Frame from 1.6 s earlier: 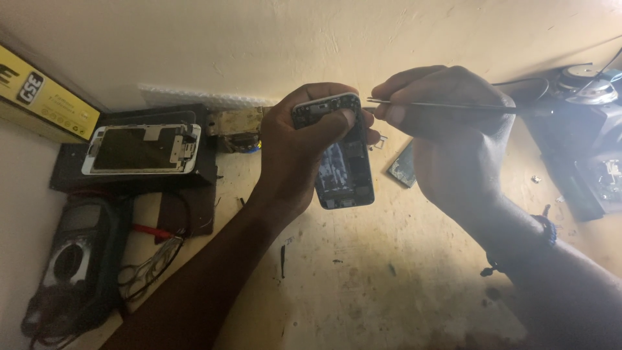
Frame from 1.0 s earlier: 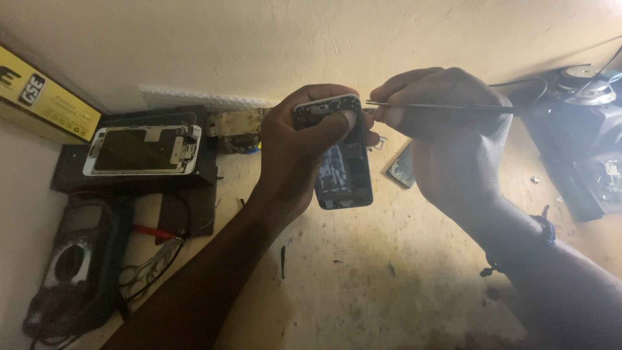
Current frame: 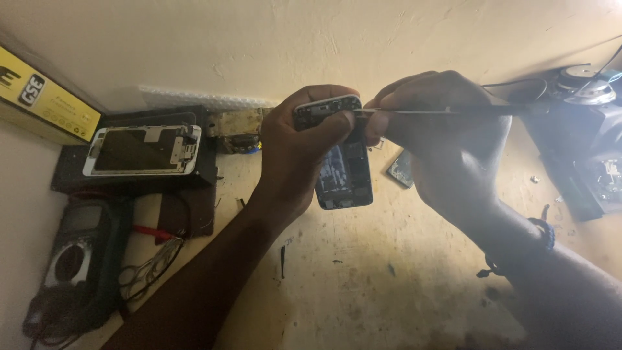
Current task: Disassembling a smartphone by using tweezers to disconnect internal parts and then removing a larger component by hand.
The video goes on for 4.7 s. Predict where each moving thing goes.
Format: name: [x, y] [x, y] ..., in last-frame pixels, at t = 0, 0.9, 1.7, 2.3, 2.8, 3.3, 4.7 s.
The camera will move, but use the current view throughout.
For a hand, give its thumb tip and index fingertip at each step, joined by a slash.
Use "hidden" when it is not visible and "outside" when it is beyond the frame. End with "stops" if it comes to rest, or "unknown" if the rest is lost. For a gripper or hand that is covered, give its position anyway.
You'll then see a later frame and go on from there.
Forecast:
right hand: [372, 123]/[390, 112] [371, 120]/[380, 118] [372, 120]/[379, 124] [369, 120]/[378, 123] [368, 122]/[382, 117] [376, 120]/[381, 115] [373, 119]/[376, 121]

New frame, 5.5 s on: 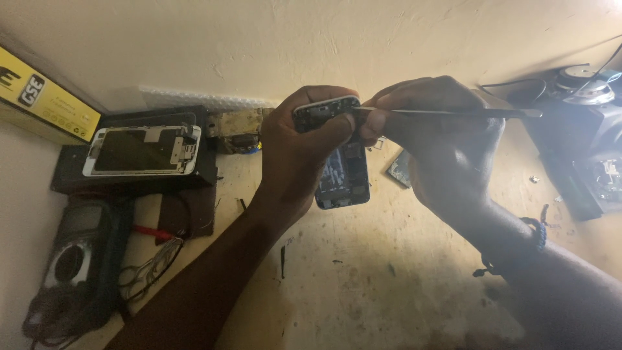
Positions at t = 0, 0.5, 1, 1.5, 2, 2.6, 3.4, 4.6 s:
metal tweezers: [443, 112] [442, 113] [443, 110] [449, 100] [451, 95] [445, 80] [424, 77] [380, 154]
left hand: [350, 122]/[353, 100] [350, 123]/[353, 102] [356, 124]/[354, 103] [354, 125]/[354, 99] [354, 116]/[355, 99] [337, 95]/[355, 97] [293, 71]/[347, 98] [309, 83]/[350, 104]
right hand: [374, 122]/[386, 111] [378, 119]/[383, 110] [371, 119]/[380, 117] [378, 108]/[390, 104] [391, 108]/[397, 98] [387, 90]/[388, 90] [379, 122]/[377, 105] [381, 113]/[352, 122]

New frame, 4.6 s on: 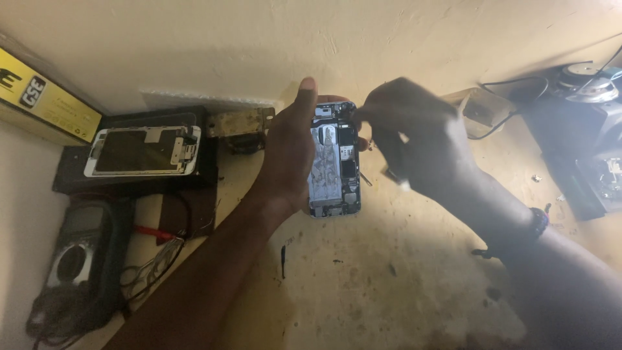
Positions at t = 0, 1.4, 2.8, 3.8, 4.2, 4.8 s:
opened smartphone chassis: [333, 158] [328, 173] [325, 209] stops
metal tweezers: [382, 154] [375, 156] [426, 106] [348, 168] [354, 175] [354, 175]
left hand: [310, 83]/[351, 104] [322, 100]/[330, 98] [347, 134]/[347, 127] [297, 79]/[318, 79] [294, 73]/[306, 66] [310, 112]/[305, 123]
right hand: [382, 113]/[353, 122] [358, 163]/[348, 156] [381, 108]/[375, 85] [348, 164]/[344, 159] [419, 77]/[419, 72] [404, 88]/[404, 81]

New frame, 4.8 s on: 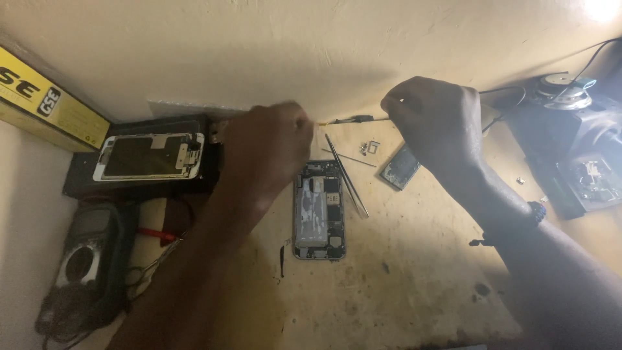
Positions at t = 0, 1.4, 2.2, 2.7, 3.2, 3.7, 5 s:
left hand: [306, 118]/[302, 129] [326, 123]/[339, 128] [336, 121]/[348, 128] [332, 115]/[339, 125] [302, 143]/[294, 140] [321, 127]/[316, 132] [334, 140]/[337, 143]
right hand: [394, 96]/[394, 89] [350, 122]/[348, 114] [356, 119]/[355, 114] [363, 112]/[358, 112] [379, 101]/[376, 99] [391, 109]/[384, 102] [376, 137]/[373, 132]

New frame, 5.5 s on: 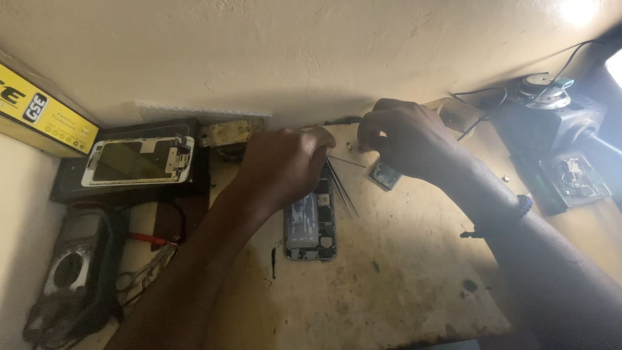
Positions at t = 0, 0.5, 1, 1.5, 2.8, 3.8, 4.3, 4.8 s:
left hand: [319, 141]/[323, 147] [322, 141]/[327, 147] [323, 142]/[326, 146] [321, 142]/[324, 146] [323, 142]/[326, 144] [333, 138]/[328, 142] [330, 135]/[322, 142] [325, 135]/[322, 137]
right hand: [370, 143]/[362, 137] [369, 141]/[364, 135] [379, 139]/[374, 134] [372, 132]/[368, 125] [395, 146]/[381, 134] [357, 109]/[360, 111] [370, 79]/[368, 98] [371, 77]/[370, 105]

